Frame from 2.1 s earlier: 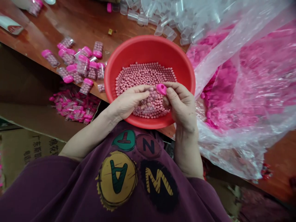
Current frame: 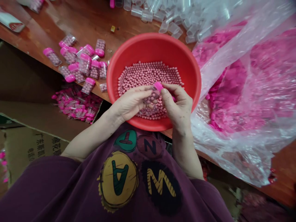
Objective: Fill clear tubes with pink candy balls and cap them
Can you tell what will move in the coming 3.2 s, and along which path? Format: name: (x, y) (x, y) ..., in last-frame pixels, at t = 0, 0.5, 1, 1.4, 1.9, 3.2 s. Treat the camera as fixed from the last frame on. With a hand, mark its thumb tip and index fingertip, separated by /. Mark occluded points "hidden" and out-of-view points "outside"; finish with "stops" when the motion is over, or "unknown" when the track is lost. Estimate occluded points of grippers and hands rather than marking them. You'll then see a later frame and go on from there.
clear plastic tube: (152, 97) (147, 92) (146, 96) (148, 95) stops
pink tube cap: (158, 87) (160, 96) (159, 78) (169, 77) hidden (157, 90)
left hand: (156, 91)/(159, 89) (150, 86)/(152, 84) (145, 72)/(156, 86) (148, 75)/(156, 88) (149, 81)/(159, 86) (154, 94)/(159, 94)
right hand: (162, 87)/(159, 84) (160, 104)/(159, 104) (153, 92)/(149, 87) (164, 92)/(159, 89) unknown

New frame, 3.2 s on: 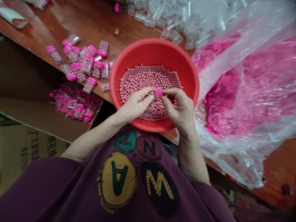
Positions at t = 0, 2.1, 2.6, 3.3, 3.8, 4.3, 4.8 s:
clear plastic tube: hidden (143, 102) (139, 103) (158, 91) (168, 95) (176, 99) (169, 105)
left hand: (155, 96)/(161, 96) (119, 95)/(125, 88) (132, 98)/(135, 100) (159, 98)/(162, 90) (156, 84)/(157, 84) (169, 104)/(173, 102) (168, 107)/(171, 104)
right hand: (161, 98)/(157, 91) (149, 104)/(145, 94) (143, 104)/(140, 96) (159, 94)/(151, 94) (191, 98)/(184, 91) (197, 104)/(191, 97) (181, 100)/(173, 92)

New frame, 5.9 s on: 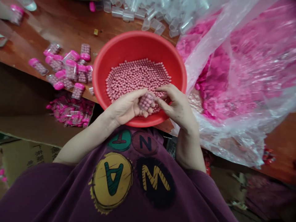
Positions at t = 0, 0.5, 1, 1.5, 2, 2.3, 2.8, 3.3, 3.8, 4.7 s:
clear plastic tube: (147, 102) (149, 101) (148, 95) (147, 99) (149, 97) (150, 98) (150, 98) (151, 100) (147, 98) (144, 101)
pink tube cap: hidden hidden (202, 86) (155, 90) (155, 89) (155, 91) (155, 92) (158, 96) (151, 91) (148, 93)
left hand: (149, 87)/(152, 96) (154, 92)/(154, 98) (147, 82)/(153, 90) (152, 90)/(153, 91) (156, 93)/(156, 95) (156, 93)/(156, 96) (155, 93)/(155, 97) (153, 93)/(155, 94) (154, 94)/(155, 97) (155, 95)/(152, 96)
right hand: (155, 98)/(155, 93) (198, 86)/(195, 86) (198, 89)/(198, 87) (159, 94)/(152, 86) (158, 92)/(154, 87) (158, 95)/(154, 89) (157, 96)/(152, 92) (161, 98)/(155, 96) (156, 95)/(150, 91) (144, 100)/(147, 89)

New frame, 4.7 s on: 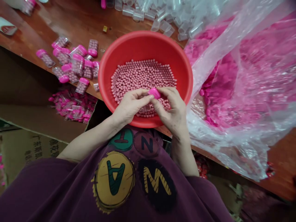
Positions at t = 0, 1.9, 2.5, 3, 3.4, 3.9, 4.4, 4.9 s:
clear plastic tube: hidden (139, 97) (152, 97) (164, 97) (167, 93) (152, 92) (147, 94) (144, 98)
pink tube cap: hidden hidden hidden hidden (203, 92) (162, 86) (159, 86) (151, 89)
left hand: (162, 95)/(158, 96) (140, 85)/(143, 75) unknown
right hand: (150, 100)/(153, 89) (140, 102)/(138, 94) (171, 99)/(176, 83) (197, 92)/(191, 86) (202, 94)/(202, 91) (167, 89)/(162, 81) (158, 90)/(159, 82) (159, 94)/(152, 91)

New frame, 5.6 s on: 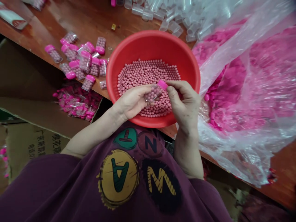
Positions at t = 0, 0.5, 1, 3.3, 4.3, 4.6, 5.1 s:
clear plastic tube: (154, 94) (152, 97) (152, 99) (81, 17) stops
pink tube cap: (162, 85) (157, 90) (157, 93) (74, 12) stops
clear plastic tube: hidden hidden hidden hidden (178, 90) (171, 90) (175, 91)
right hand: (169, 87)/(164, 84) (160, 92)/(155, 90) (158, 95)/(152, 93) (162, 94)/(159, 92) (189, 94)/(189, 84) (198, 88)/(192, 85) (217, 100)/(211, 99)

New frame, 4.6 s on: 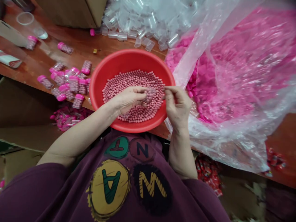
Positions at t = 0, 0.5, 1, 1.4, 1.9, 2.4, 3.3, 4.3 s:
clear plastic tube: (150, 94) (154, 95) (158, 95) (148, 103) (138, 103) (136, 103) (138, 102) (132, 101)
pink tube cap: hidden hidden hidden (190, 89) (142, 96) (143, 100) (146, 96) (135, 95)
left hand: (149, 97)/(152, 95) (147, 106)/(149, 104) (156, 98)/(157, 93) (146, 101)/(147, 97) (140, 101)/(140, 97) (138, 99)/(137, 97) (138, 100)/(138, 97) (135, 97)/(132, 95)
right hand: (169, 89)/(165, 87) (196, 96)/(191, 95) (174, 99)/(175, 101) (184, 93)/(188, 89) (144, 100)/(140, 92) (146, 104)/(140, 99) (146, 99)/(145, 96) (140, 99)/(135, 96)

